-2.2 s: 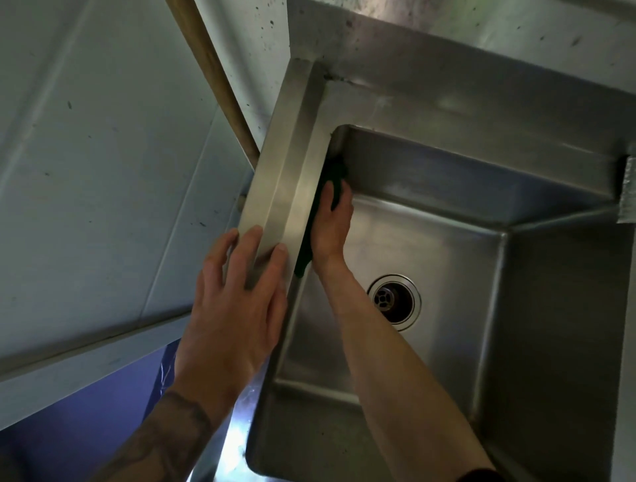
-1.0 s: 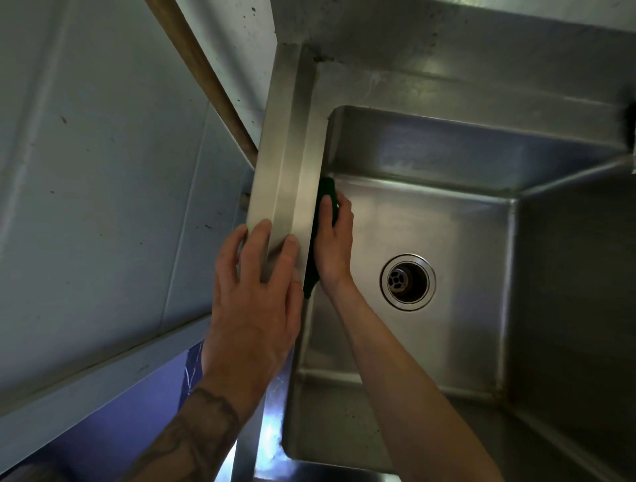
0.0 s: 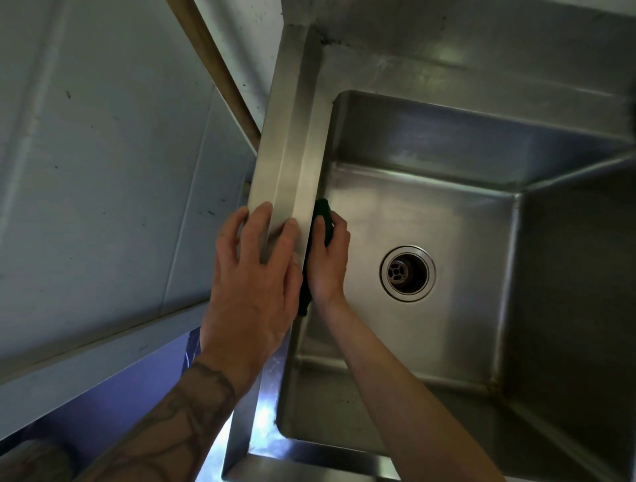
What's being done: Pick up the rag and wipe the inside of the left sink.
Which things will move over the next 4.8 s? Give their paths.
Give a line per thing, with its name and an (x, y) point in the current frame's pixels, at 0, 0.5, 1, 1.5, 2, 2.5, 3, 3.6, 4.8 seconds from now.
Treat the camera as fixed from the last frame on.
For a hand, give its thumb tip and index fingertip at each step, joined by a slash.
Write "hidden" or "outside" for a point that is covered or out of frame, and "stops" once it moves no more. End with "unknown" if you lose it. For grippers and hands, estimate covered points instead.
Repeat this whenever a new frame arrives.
green rag: (311, 246) (309, 260) (309, 265) (308, 281) (309, 290) (304, 290) (303, 304) (304, 306) (306, 346)
left hand: (288, 252)/(275, 222) (288, 253)/(275, 219) (290, 253)/(275, 219) (290, 251)/(277, 219) (291, 253)/(278, 221) (288, 253)/(273, 223) (293, 252)/(278, 216) (287, 254)/(280, 228) (269, 405)/(242, 362)
right hand: (323, 219)/(324, 209) (317, 237)/(318, 223) (319, 239)/(321, 227) (319, 245)/(320, 236) (317, 251)/(317, 246) (315, 252)/(317, 243) (313, 263)/(313, 249) (312, 266)/(312, 260) (302, 320)/(302, 305)

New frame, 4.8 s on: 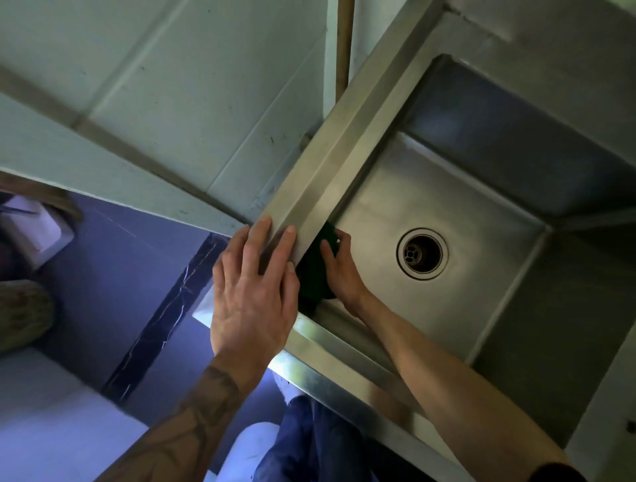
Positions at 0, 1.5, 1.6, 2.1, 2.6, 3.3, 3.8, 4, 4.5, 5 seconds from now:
green rag: (315, 266) (341, 320) (344, 323) (353, 327) (363, 333) (367, 339) (374, 341) (370, 343) (375, 344) (398, 356)
left hand: (287, 264)/(276, 228) (292, 314)/(266, 290) (293, 315)/(267, 290) (300, 313)/(272, 289) stops
right hand: (322, 242)/(326, 233) (333, 307)/(321, 297) (342, 313)/(328, 300) (349, 312)/(338, 302) (359, 321)/(349, 309) (365, 326)/(352, 312) (371, 329)/(360, 317) (377, 339)/(361, 324) (377, 333)/(365, 320) (393, 341)/(382, 332)

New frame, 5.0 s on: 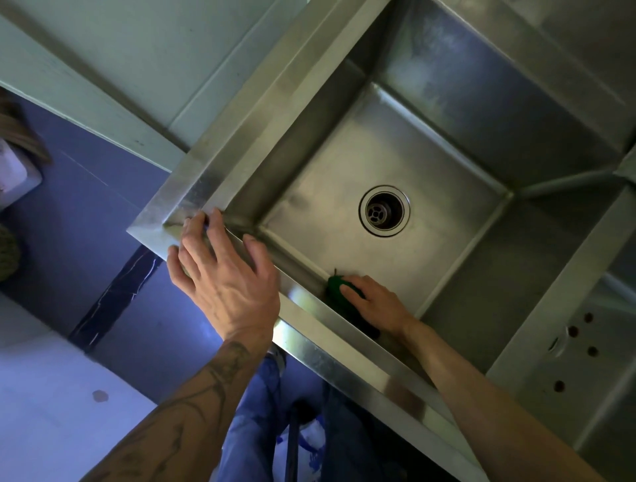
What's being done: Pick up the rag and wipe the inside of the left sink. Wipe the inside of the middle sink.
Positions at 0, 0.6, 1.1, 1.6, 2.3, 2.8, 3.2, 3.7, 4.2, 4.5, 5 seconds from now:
green rag: (346, 303) (355, 313) (355, 312) (362, 316) (363, 319) (302, 277) (349, 303) (378, 331) (416, 330) (460, 302) (427, 310)
left hand: (239, 239)/(210, 216) (239, 239)/(209, 215) (238, 240)/(209, 215) (240, 240)/(210, 216) (239, 238)/(209, 216) (239, 240)/(209, 216) (238, 241)/(210, 215) (254, 243)/(226, 217) (417, 294)/(418, 280) (470, 304)/(462, 312) (441, 303)/(412, 302)
right hand: (341, 288)/(334, 281) (366, 297)/(350, 300) (353, 295)/(343, 292) (360, 298)/(354, 295) (361, 308)/(354, 301) (293, 253)/(289, 251) (346, 289)/(341, 284) (376, 318)/(371, 312) (419, 302)/(412, 294) (487, 303)/(478, 288) (556, 335)/(567, 324)

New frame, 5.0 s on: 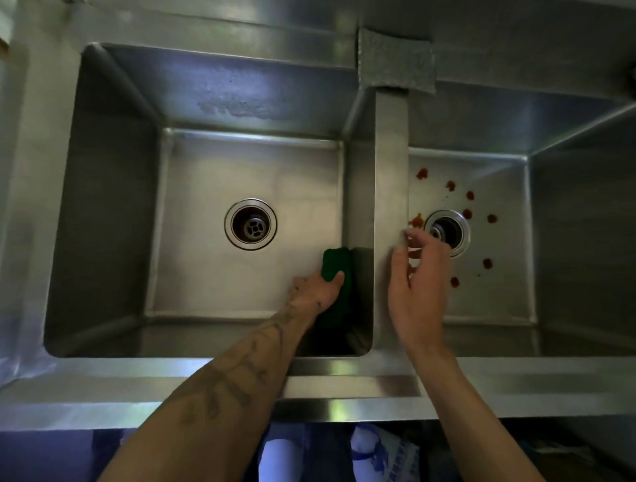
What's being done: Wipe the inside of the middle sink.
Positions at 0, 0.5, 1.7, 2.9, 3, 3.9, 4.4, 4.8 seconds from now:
green rag: (337, 281) (351, 275) (356, 255) (356, 227) (357, 218) (354, 204) (349, 218) (344, 219)
left hand: (339, 269)/(325, 282) (349, 260)/(348, 268) (349, 241)/(351, 250) (353, 213)/(349, 216) (357, 215)/(351, 212) (350, 201)/(346, 204) (348, 209)/(342, 212) (346, 209)/(340, 213)
right hand: (401, 245)/(406, 228) (393, 238)/(402, 219) (391, 229)/(400, 210) (390, 228)/(399, 212) (391, 230)/(399, 214) (391, 226)/(399, 206) stops

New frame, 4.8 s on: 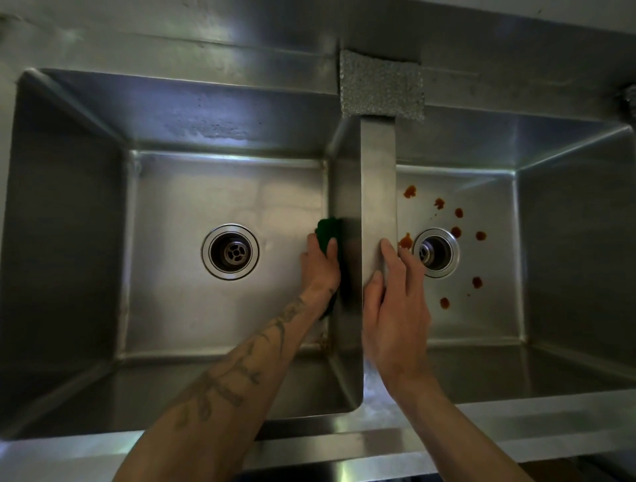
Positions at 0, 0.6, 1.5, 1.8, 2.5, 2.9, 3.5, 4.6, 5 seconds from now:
green rag: (331, 246) (342, 183) (331, 172) (332, 173) (337, 198) (331, 277) (402, 261) (384, 195) (422, 194)
left hand: (332, 237)/(326, 239) (340, 174)/(339, 180) (333, 167)/(328, 169) (334, 153)/(328, 156) (337, 203)/(332, 198) (332, 269)/(329, 270) (402, 235)/(404, 232) (395, 214)/(373, 182) (393, 214)/(376, 179)
right hand: (380, 271)/(389, 243) (380, 274)/(388, 244) (383, 270)/(386, 242) (383, 269)/(385, 242) (379, 272)/(385, 245) (379, 272)/(385, 245) (428, 278)/(422, 236) (376, 206)/(383, 185) (411, 197)/(421, 184)

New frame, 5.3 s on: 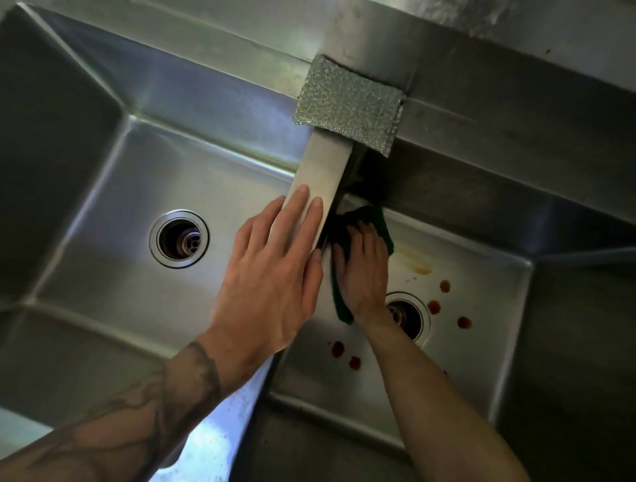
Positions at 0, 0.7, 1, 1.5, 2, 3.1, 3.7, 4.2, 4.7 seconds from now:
green rag: (358, 248) (356, 249) (369, 242) (353, 267) (364, 271) (351, 265) (373, 271) (377, 255) (363, 272)
left hand: (314, 247)/(309, 200) (313, 247)/(309, 201) (311, 247)/(309, 200) (312, 247)/(308, 200) (313, 247)/(308, 199) (314, 249)/(310, 200) (312, 249)/(309, 200) (303, 267)/(299, 219) (281, 322)/(274, 270)
right hand: (340, 244)/(353, 229) (340, 241)/(355, 223) (354, 233)/(369, 216) (335, 259)/(350, 239) (345, 269)/(355, 246) (328, 265)/(340, 240) (353, 268)/(366, 245) (358, 251)/(370, 231) (344, 267)/(356, 246)

